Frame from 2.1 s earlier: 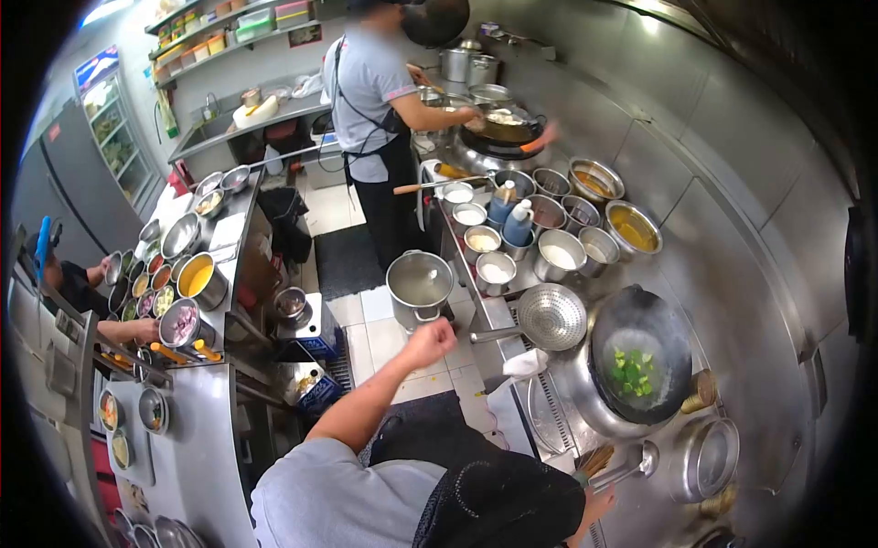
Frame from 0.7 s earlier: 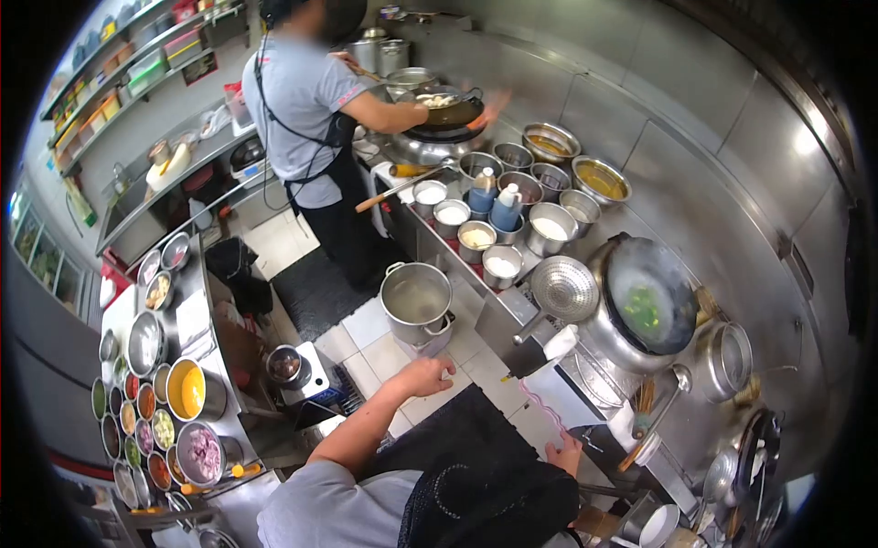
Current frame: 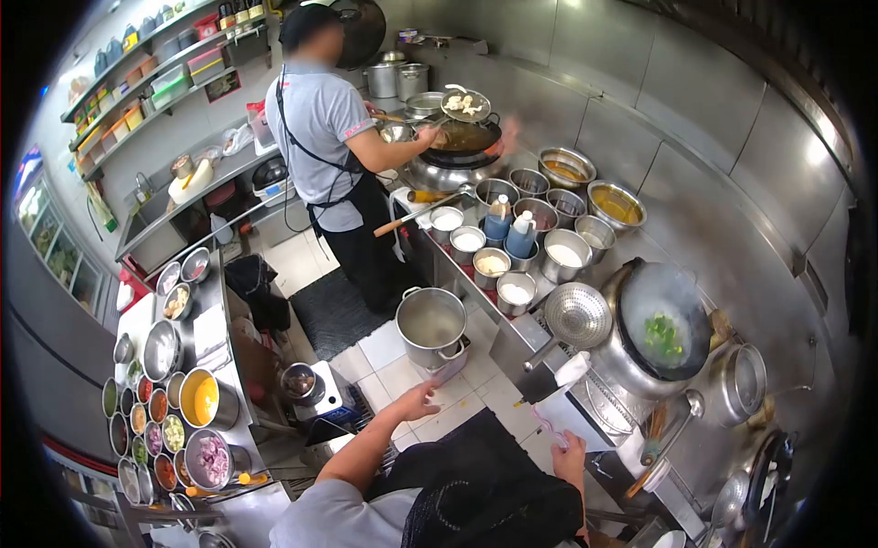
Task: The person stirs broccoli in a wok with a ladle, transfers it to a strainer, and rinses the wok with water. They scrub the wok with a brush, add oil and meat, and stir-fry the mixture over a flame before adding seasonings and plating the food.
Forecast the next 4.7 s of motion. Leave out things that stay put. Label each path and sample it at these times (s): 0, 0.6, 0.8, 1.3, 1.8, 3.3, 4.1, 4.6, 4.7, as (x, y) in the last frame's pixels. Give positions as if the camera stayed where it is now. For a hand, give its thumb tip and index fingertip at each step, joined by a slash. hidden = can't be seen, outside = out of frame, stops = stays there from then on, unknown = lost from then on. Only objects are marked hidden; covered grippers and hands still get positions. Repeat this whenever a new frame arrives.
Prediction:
left hand: (440, 406)/(439, 386) (437, 294)/(429, 258) (450, 260)/(445, 211) (480, 273)/(474, 194) (394, 455)/(388, 450) (427, 417)/(423, 421) (423, 450)/(420, 457) (428, 494)/(426, 498) (422, 505)/(423, 509)
right hand: (555, 444)/(567, 429) (518, 455)/(530, 435) (514, 457)/(527, 437) (525, 469)/(540, 447) (533, 494)/(543, 487) (544, 483)/(546, 479) (571, 431)/(572, 427) (552, 392)/(552, 386) (547, 392)/(547, 385)

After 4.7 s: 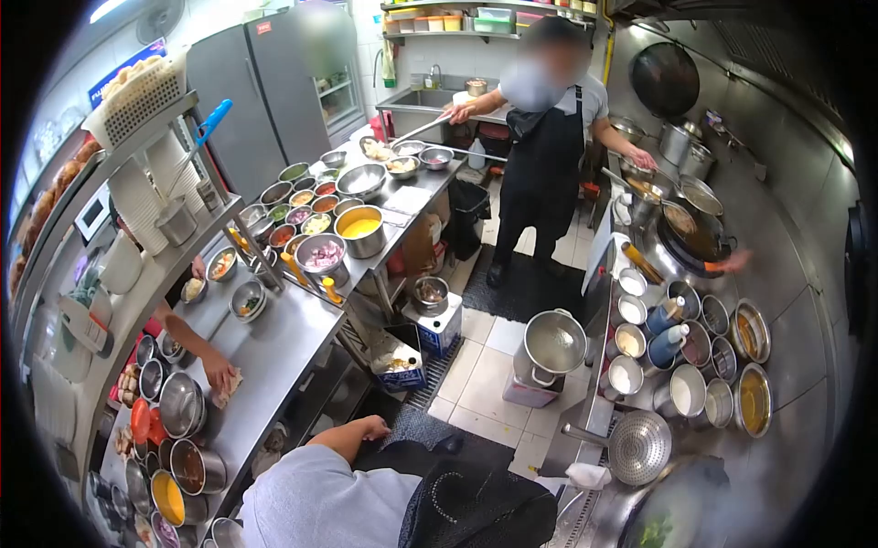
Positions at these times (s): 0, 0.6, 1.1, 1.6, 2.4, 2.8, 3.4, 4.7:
left hand: (392, 429)/(388, 433) (409, 417)/(407, 418) (375, 397)/(378, 394) (406, 414)/(417, 410) (420, 415)/(427, 409) (473, 439)/(480, 433) (481, 415)/(482, 414) (483, 442)/(482, 442)
right hand: (555, 472)/(561, 470) (526, 482)/(534, 482) (430, 490)/(439, 491) (377, 516)/(386, 519) outside outside outside outside

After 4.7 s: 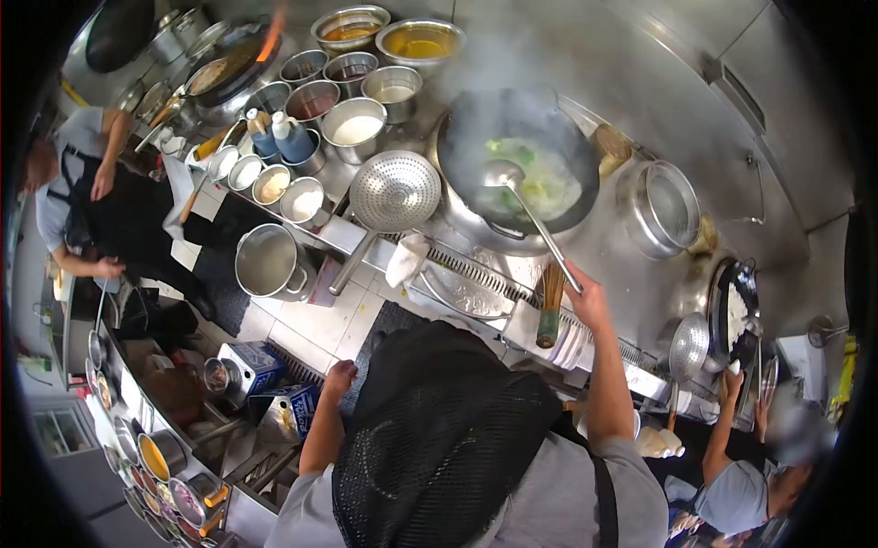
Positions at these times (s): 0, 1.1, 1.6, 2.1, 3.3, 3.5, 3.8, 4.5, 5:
long steel ladle with wooden handle: (538, 226) (548, 207) (603, 242) (584, 304) (599, 285) stops
small metal spoon: hidden hidden hidden hidden hidden hidden hidden (273, 182) (299, 182)
left hand: (353, 363)/(355, 362) (345, 391)/(353, 389) (364, 364)/(359, 358) (362, 417)/(360, 415) (322, 439)/(323, 440) (327, 423)/(326, 426) (330, 379)/(331, 376) (290, 214)/(293, 222) (290, 214)/(293, 221)
right hand: (568, 284)/(569, 257) (570, 266)/(574, 245) (591, 305)/(604, 290) (556, 351)/(575, 330) (534, 423)/(552, 409) (519, 427)/(529, 414) (452, 385)/(455, 369) (278, 184)/(275, 172) (313, 183)/(311, 178)

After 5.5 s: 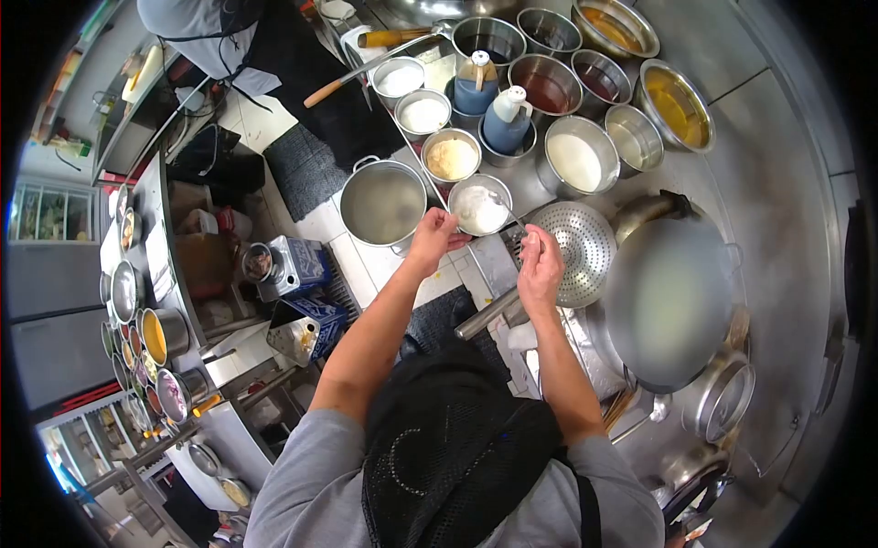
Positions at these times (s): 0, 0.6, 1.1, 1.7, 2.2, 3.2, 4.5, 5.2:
small metal spoon: (513, 216) (503, 230) (510, 214) (511, 218) (499, 224) (493, 224) (498, 217) (492, 227)

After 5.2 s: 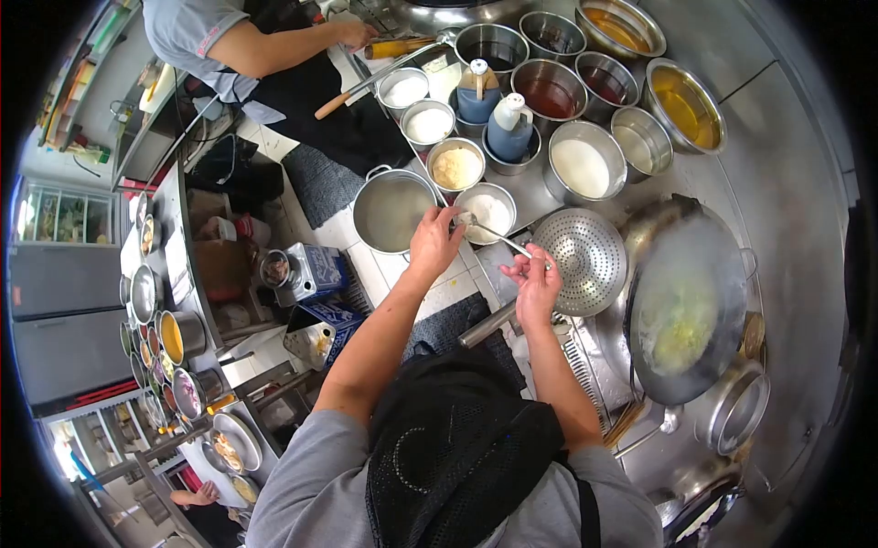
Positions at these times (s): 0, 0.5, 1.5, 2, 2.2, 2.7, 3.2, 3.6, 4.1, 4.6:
long steel ladle with wooden handle: (650, 436) (650, 436) (650, 436) (616, 504) (615, 498) (630, 538) (654, 510) (689, 421) (675, 457) (723, 443)
small metal spoon: (495, 236) (552, 274) (491, 236) hidden hidden hidden hidden hidden (489, 240) (489, 240)
folded white cloth: (520, 349) (520, 349) (520, 349) (542, 342) (541, 321) (563, 333) (585, 390) (605, 388) (627, 381) (620, 373)
green broccoli pieces: (680, 333) (680, 333) (680, 333) (680, 333) (680, 333) (680, 333) (680, 333) (680, 333) (680, 333) (689, 317)
left hand: (461, 224)/(456, 208) (437, 225)/(435, 211) (409, 356)/(411, 348) (528, 344)/(536, 314) (536, 327)/(541, 300) (563, 354)/(561, 319) (587, 381)/(594, 373) (613, 371)/(618, 370) (643, 373)/(638, 372) (632, 369)/(636, 364)
right hand: (539, 248)/(527, 244) (598, 311)/(588, 299) (495, 247)/(504, 241) (573, 484)/(594, 482) (560, 482)/(583, 480) (579, 517)/(585, 514) (620, 523)/(640, 507) (656, 437)/(674, 422) (629, 485)/(648, 475) (665, 475)/(686, 468)

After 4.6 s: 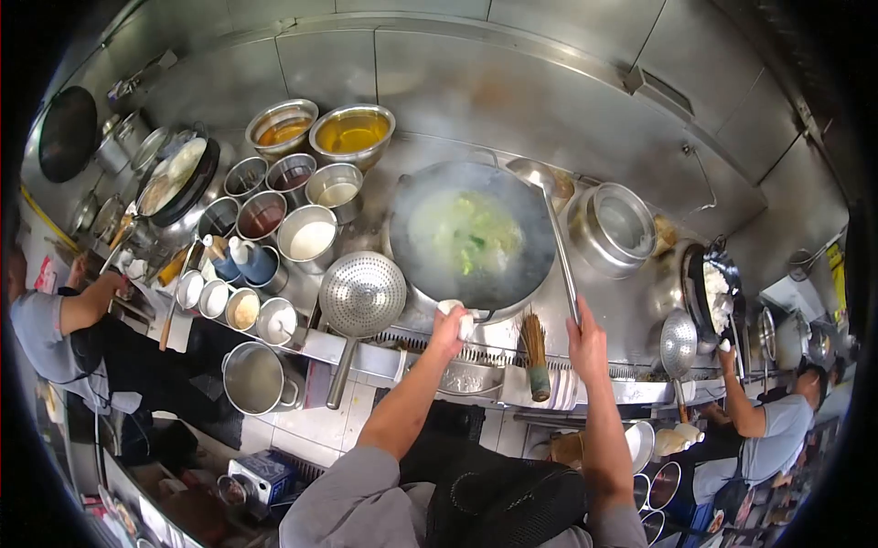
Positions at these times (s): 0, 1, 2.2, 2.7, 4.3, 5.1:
long steel ladle with wooden handle: (560, 247) (489, 199) (446, 139) (367, 148) (330, 248) hidden
folded white cloth: (457, 318) (419, 363) (457, 313) (405, 338) (386, 359) (386, 359)
large black wok: (472, 236) (457, 259) (457, 233) (436, 233) (436, 233) hidden
green broccoli pieces: (473, 236) (393, 279) (356, 303) stops
left hand: (464, 306)/(462, 301) (424, 347)/(430, 344) (462, 302)/(462, 298) (416, 317)/(399, 314) (388, 361)/(374, 346) unknown
right hand: (572, 319)/(581, 295) (551, 232)/(541, 201) (495, 184)/(494, 157) (413, 193)/(415, 167) (358, 221)/(371, 228) unknown

